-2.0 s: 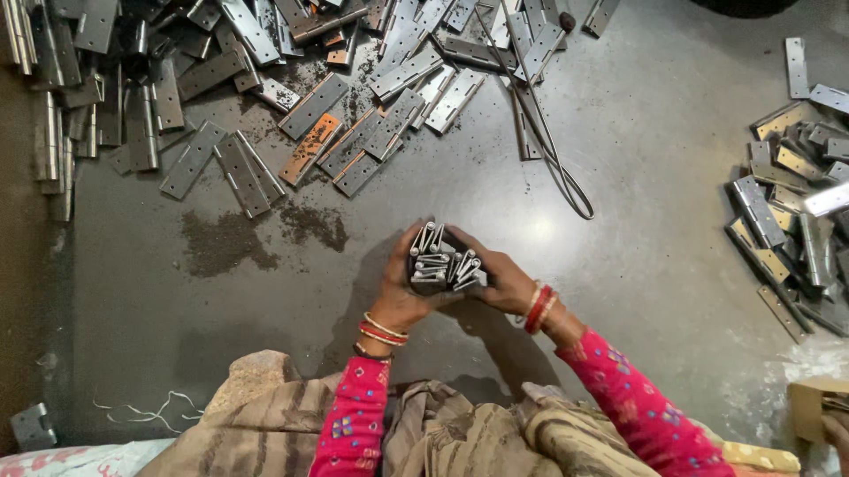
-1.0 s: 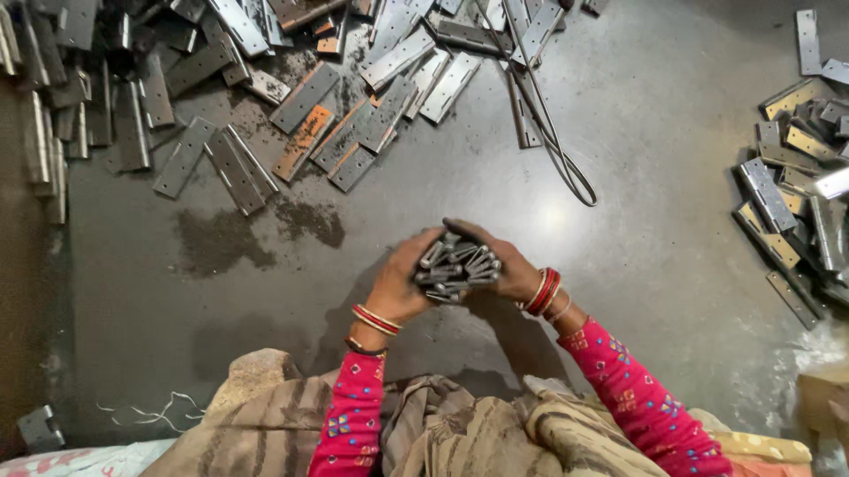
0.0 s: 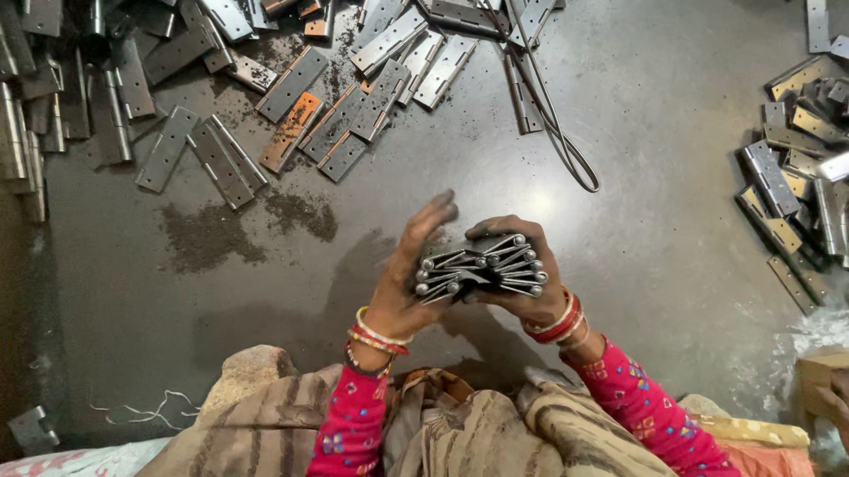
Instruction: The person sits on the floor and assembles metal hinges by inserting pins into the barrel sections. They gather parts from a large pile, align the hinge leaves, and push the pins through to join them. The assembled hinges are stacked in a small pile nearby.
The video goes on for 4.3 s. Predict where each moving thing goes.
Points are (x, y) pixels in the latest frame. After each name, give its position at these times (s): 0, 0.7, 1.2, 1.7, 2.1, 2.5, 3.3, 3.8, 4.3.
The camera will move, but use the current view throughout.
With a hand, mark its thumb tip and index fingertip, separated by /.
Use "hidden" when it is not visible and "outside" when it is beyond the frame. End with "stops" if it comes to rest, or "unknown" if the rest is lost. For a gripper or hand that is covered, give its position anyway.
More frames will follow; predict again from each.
bundle of folded steel hinges: (480, 268) (488, 272) (486, 275) (503, 287) (497, 277) (503, 291) (534, 298) (802, 206) outside
left hand: (463, 288)/(447, 218) (468, 282)/(469, 230) (471, 287)/(472, 246) (501, 300)/(497, 221) (491, 284)/(497, 245) (490, 295)/(511, 237) (577, 335)/(557, 264) (438, 328)/(436, 275) (397, 304)/(391, 267)
right hand: (472, 300)/(491, 226) (481, 297)/(498, 235) (480, 295)/(491, 248) (501, 321)/(516, 254) (498, 298)/(503, 258) (507, 321)/(519, 257) (563, 298)/(540, 286) outside (592, 188)/(622, 168)

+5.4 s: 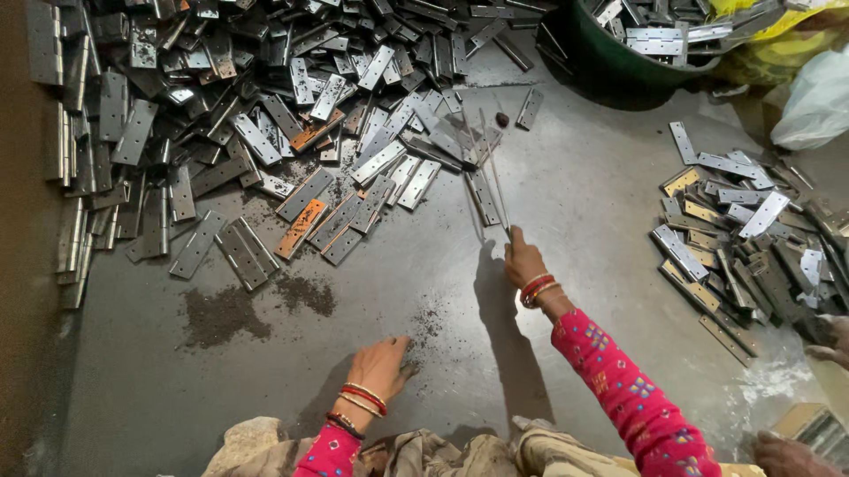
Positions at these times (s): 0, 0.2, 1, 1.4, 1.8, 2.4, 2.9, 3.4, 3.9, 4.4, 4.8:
bent wire tongs: (494, 179) (488, 232) (418, 202) (437, 245) (373, 250) (507, 256) (548, 234) stops
bundle of folded steel hinges: hidden hidden hidden hidden hidden (404, 249) (404, 249) (409, 260) (408, 267) (402, 253) (401, 230)
left hand: (414, 369)/(405, 343) (413, 368)/(403, 346) (411, 366)/(396, 348) (410, 362)/(395, 346) (402, 358)/(388, 345) (379, 328)/(362, 306) (365, 330)/(353, 305) (378, 327)/(356, 312) (370, 317)/(347, 299) (359, 276)/(342, 258) (378, 261)/(358, 247)
right hand: (506, 245)/(511, 228) (509, 306)/(513, 284) (457, 260)/(453, 235) (476, 322)/(471, 288) (440, 312)/(424, 288) (539, 336)/(540, 308) (430, 287)/(454, 266) (495, 271)/(497, 272) (471, 305)/(480, 294) (428, 263)/(435, 268) (408, 247)/(429, 229)

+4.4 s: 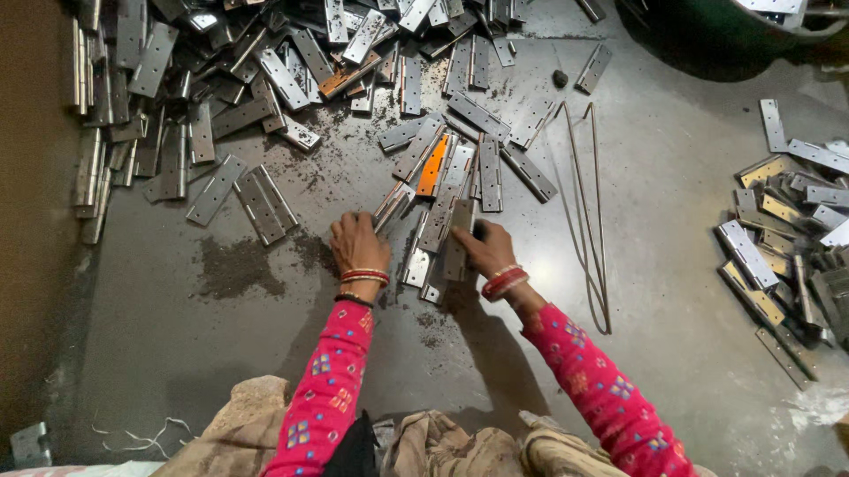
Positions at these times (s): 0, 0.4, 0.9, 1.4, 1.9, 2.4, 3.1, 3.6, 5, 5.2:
bundle of folded steel hinges: (431, 219) (432, 193) (467, 160) (465, 167) (463, 179) (465, 192) (521, 244) (505, 315) (562, 340) (550, 359)
left hand: (384, 239)/(368, 218) (405, 224)/(385, 208) (441, 146)/(417, 121) (457, 156)/(424, 145) (459, 166)/(432, 154) (467, 188)/(456, 175) (519, 277)/(502, 217) (495, 331)/(507, 286) (545, 345)/(564, 304) (538, 380)/(549, 305)
right hand: (458, 232)/(465, 238) (438, 213)/(462, 195) (495, 166)/(517, 172) (485, 163)/(498, 171) (477, 161)/(489, 169) (480, 173)/(482, 176) (549, 271)/(558, 228) (498, 343)/(510, 289) (555, 355)/(581, 311) (549, 379)/(569, 329)

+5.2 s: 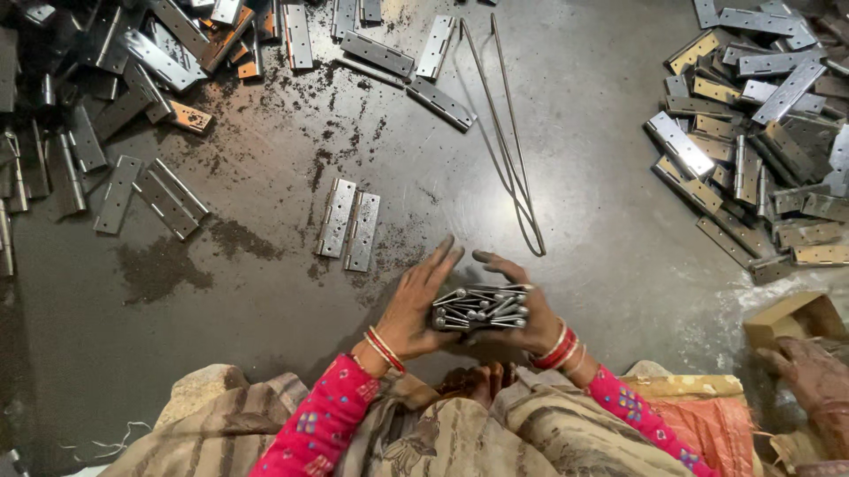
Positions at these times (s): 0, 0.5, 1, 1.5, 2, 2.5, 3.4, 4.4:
bundle of folded steel hinges: (479, 309) (469, 281) (471, 299) (501, 297) (728, 195) (779, 170) (779, 170) hidden
stack of folded steel hinges: (349, 225) (349, 225) (349, 225) (349, 225) (349, 225) (349, 225) (360, 223) (137, 176)
left hand: (463, 334)/(458, 258) (453, 301)/(460, 267) (456, 327)/(461, 280) (521, 299)/(496, 253) (515, 273)/(506, 229) (363, 282)/(342, 256) (364, 235)/(341, 221) (180, 183)/(120, 191)
right hand: (473, 330)/(484, 277) (459, 309)/(463, 277) (463, 329)/(472, 274) (526, 287)/(488, 281) (791, 183)/(765, 172) (578, 213)/(587, 196) (482, 284)/(480, 271) (451, 285)/(452, 269)

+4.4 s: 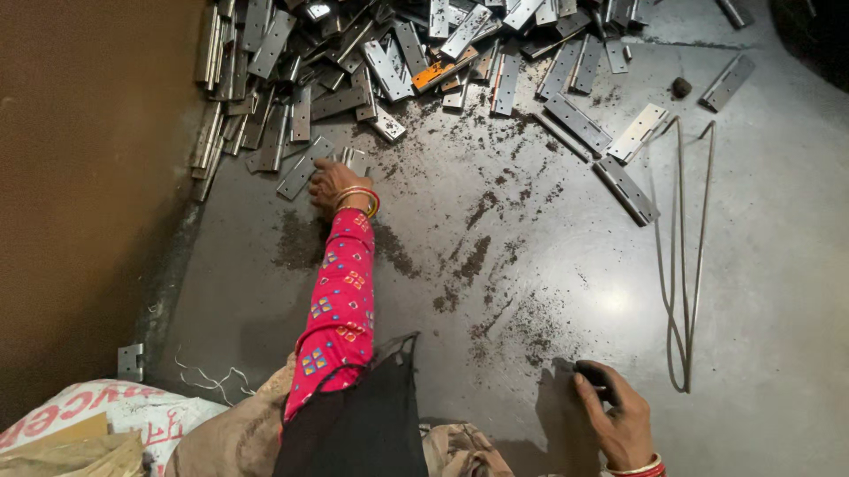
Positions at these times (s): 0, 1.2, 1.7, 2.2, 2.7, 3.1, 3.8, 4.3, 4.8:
stack of folded steel hinges: (342, 166) (311, 158) (307, 153) (489, 209) (590, 307) (617, 295) (560, 323) (393, 327) (382, 310)
single dark steel hinge: hidden (612, 117) (551, 131) (564, 222) hidden hidden (634, 320) (565, 318) (556, 469)
left hand: (367, 181)/(323, 171) (325, 178)/(292, 155) (322, 168)/(297, 146) (512, 225)/(500, 200) (607, 323)/(613, 276) (633, 318)/(637, 274) (577, 315)/(572, 293) (389, 299)/(389, 297) (374, 280)/(372, 276)
right hand: (580, 381)/(585, 365) (613, 121)/(629, 116) (551, 129)/(569, 121) (568, 223)/(572, 206) (606, 322)/(614, 286) (636, 320)/(655, 289) (638, 315)/(646, 300) (553, 320)/(574, 318) outside/(551, 456)

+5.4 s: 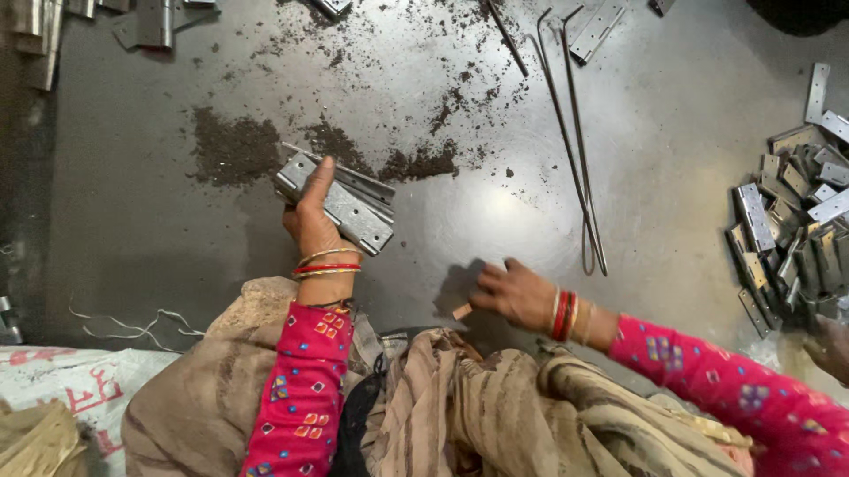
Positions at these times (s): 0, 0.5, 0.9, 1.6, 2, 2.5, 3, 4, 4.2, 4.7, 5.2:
stack of folded steel hinges: (337, 199) (328, 200) (341, 201) (358, 195) (360, 193) (354, 195) (360, 193) (357, 194) (335, 189) (381, 192) (351, 192)
single dark steel hinge: (471, 305) (400, 205) (538, 313) (540, 69) outside (388, 54) (368, 90) (387, 123) (398, 116) (337, 155) (325, 59)
long steel hinge pin: (507, 37) (507, 37) (507, 37) (507, 37) outside (295, 144) stops
left hand: (325, 161)/(315, 158) (318, 163)/(307, 162) (333, 164)/(322, 161) (350, 164)/(335, 163) (351, 165)/(338, 161) (344, 167)/(334, 164) (349, 167)/(337, 164) (346, 163)/(332, 159) (320, 162)/(311, 162) (392, 180)/(392, 166) (352, 168)/(345, 163)
right hand: (499, 303)/(472, 294) (435, 215)/(407, 198) (562, 317)/(537, 299) (548, 85)/(553, 79) outside (414, 74)/(411, 56) (380, 109)/(382, 95) (392, 144)/(400, 130) (408, 134)/(409, 118) (361, 167)/(328, 156) (328, 67)/(339, 55)

